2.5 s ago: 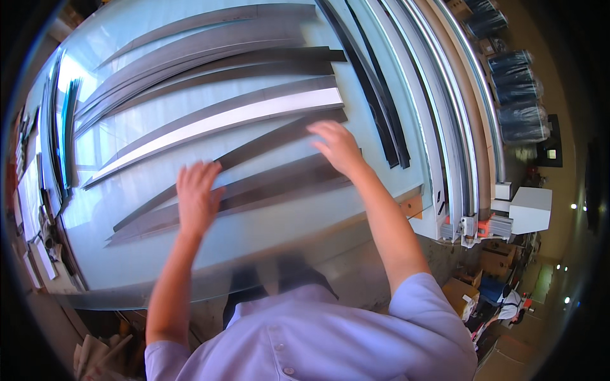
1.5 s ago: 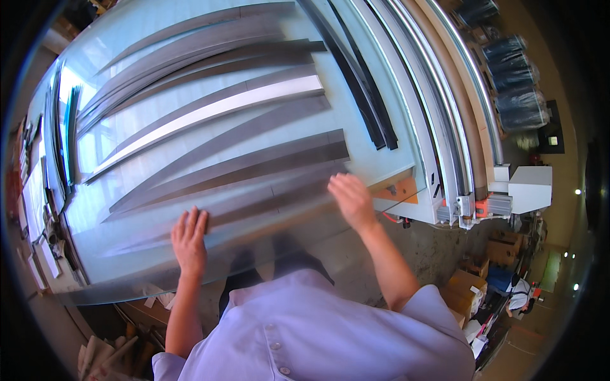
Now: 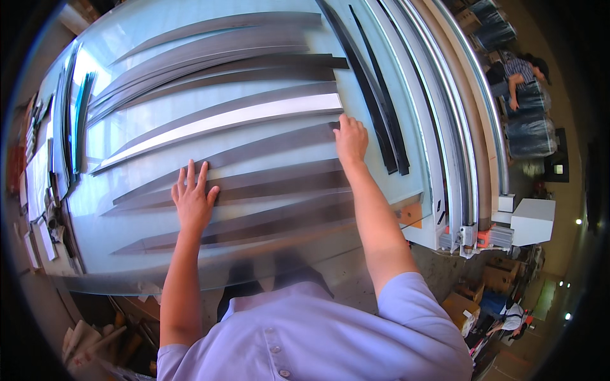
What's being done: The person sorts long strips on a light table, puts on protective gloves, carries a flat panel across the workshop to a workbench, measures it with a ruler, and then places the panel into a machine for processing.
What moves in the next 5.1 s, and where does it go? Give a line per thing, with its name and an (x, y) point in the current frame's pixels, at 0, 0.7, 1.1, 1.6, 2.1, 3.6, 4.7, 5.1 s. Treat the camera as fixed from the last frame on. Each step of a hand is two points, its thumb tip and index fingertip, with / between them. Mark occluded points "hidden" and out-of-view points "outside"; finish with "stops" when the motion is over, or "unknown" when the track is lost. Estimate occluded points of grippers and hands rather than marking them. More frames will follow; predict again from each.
narrow gray strip with white backing: (243, 150) (239, 147) (247, 154) (227, 223) (242, 242) (296, 223) (261, 227) (248, 231)
left hand: (214, 187)/(204, 165) (218, 178)/(188, 157) (114, 161)/(117, 143) (264, 246)/(267, 215) (295, 226)/(285, 227) (309, 214)/(301, 221) (202, 238)/(192, 242) (198, 238)/(191, 245)
right hand: (336, 132)/(342, 121) (372, 103)/(361, 89) (386, 136)/(382, 135) (315, 244)/(316, 250) (361, 203)/(356, 190) (349, 212)/(349, 193) stops

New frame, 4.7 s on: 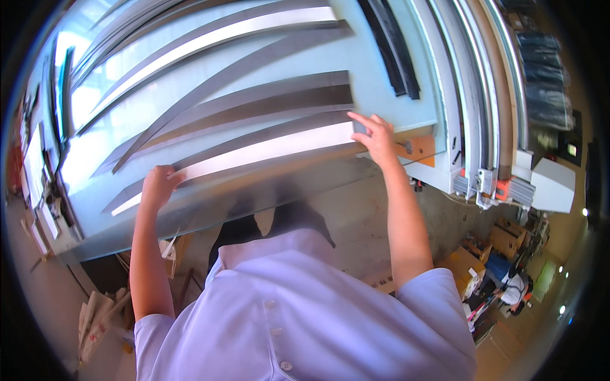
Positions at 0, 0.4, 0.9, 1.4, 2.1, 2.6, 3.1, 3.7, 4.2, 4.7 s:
narrow gray strip with white backing: (243, 155) (232, 160) (229, 162) (238, 174) (216, 183) (201, 192) (224, 181) (210, 186) stops
wide tapered gray strip: (238, 143) (238, 143) (238, 143) (240, 160) (213, 174) (187, 182) stops
left hand: (184, 176)/(175, 182) (181, 177)/(174, 185) (181, 177)/(174, 183) (212, 183)/(203, 188) (146, 208)/(137, 214) (126, 219)/(120, 223) (142, 208)/(136, 212) (137, 211)/(127, 212) (128, 189)/(118, 187) (152, 173)/(124, 167)
right hand: (353, 139)/(351, 115) (356, 138)/(354, 114) (356, 138)/(355, 113) (240, 154)/(241, 123) (353, 118)/(368, 96) (357, 116)/(369, 95) unknown

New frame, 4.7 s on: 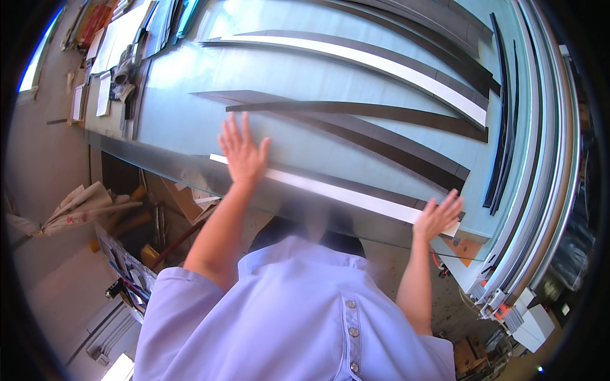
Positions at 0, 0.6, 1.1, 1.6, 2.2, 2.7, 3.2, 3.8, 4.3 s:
narrow gray strip with white backing: (324, 190) (343, 199) (357, 196) (378, 121) (375, 59) stops
narrow gray strip with white backing: (357, 109) (357, 109) (357, 109) (357, 109) (381, 110) (381, 112) (388, 109) (342, 125) (333, 145)
wide tapered gray strip: (326, 179) (326, 179) (369, 189) (387, 107) (377, 49) stops
left hand: (268, 138)/(244, 113) (205, 122)/(185, 111) (325, 211)/(343, 176) (324, 120)/(352, 88) (387, 116)/(395, 95) (373, 114)/(389, 106) (384, 121)/(389, 108) (386, 205)/(402, 185) (427, 171)/(415, 168)
right hand: (434, 199)/(455, 191) (464, 210)/(481, 209) (398, 223)/(406, 198) (506, 274)/(524, 244) unknown

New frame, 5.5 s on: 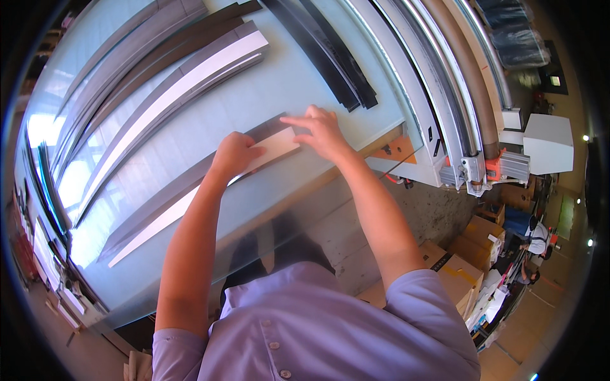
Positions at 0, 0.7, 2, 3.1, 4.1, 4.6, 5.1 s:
narrow gray strip with white backing: (191, 198) (180, 197) (178, 199) (196, 229) (168, 250) (183, 237) (175, 245)
wide tapered gray strip: (186, 181) (186, 181) (186, 181) (185, 220) (175, 232) stops
left hand: (262, 151)/(253, 160) (150, 213)/(147, 222) (153, 215)/(152, 224) (179, 240)/(177, 249) (134, 274)/(134, 280) (130, 276)/(124, 280) (161, 231)/(139, 223)
right hand: (295, 140)/(284, 122) (303, 140)/(288, 117) (304, 138)/(292, 117) (312, 122)/(321, 97) (216, 179)/(212, 151) unknown

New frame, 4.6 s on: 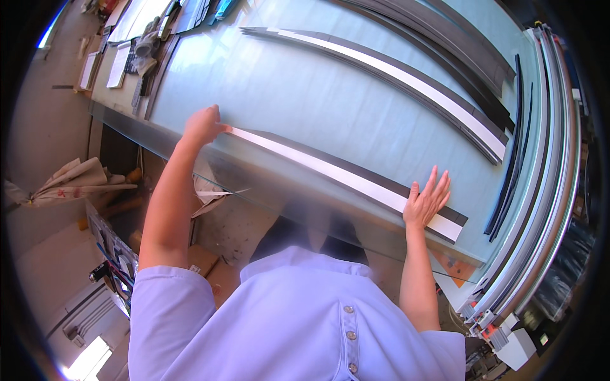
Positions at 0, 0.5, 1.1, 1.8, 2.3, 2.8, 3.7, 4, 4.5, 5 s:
narrow gray strip with white backing: (334, 172) (353, 180) (347, 182) (355, 181) (370, 196) (422, 98) (421, 101) (413, 97) (403, 97) (412, 91)
wide tapered gray strip: (337, 162) (337, 162) (337, 162) (337, 162) (371, 186) (422, 85) (423, 91) (415, 86) (405, 87) (414, 82)
stack of gray and white strips: (396, 83) (396, 83) (396, 83) (396, 83) (396, 83) (401, 92) (408, 108) (401, 103) (394, 103) (403, 98)
left hand: (229, 128)/(215, 123) (348, 155)/(351, 130) (263, 108)/(244, 81) (293, 139)/(286, 109) (352, 193)/(363, 171) (405, 72)/(409, 69) (390, 93)/(408, 67) (386, 90)/(405, 67) (386, 94)/(404, 75) (391, 87)/(409, 69)

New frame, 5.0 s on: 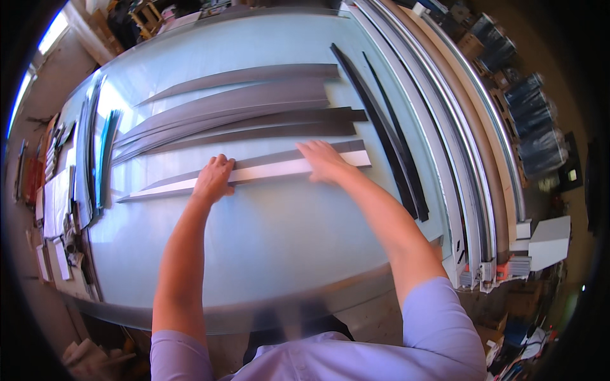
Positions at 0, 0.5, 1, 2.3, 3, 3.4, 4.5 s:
narrow gray strip with white backing: (257, 171) (262, 158) (251, 147) stops
wide tapered gray strip: (255, 161) (262, 147) (252, 139) stops
stack of gray and white strips: (258, 180) (261, 166) (252, 155) stops
gray work gloves: (73, 231) (73, 231) (73, 231) (73, 231) (72, 231) (60, 243) (184, 317)
left hand: (228, 190)/(232, 164) (238, 178)/(241, 141) (293, 277)/(279, 256) (124, 303)/(115, 300) (81, 246)/(80, 242) (77, 260)/(73, 258) (209, 311)/(201, 311)
right hand: (313, 177)/(299, 145) (305, 167)/(298, 134) (356, 293)/(361, 282) (230, 269)/(227, 258) (229, 276)/(230, 260) (230, 273)/(231, 258) (219, 334)/(213, 320)

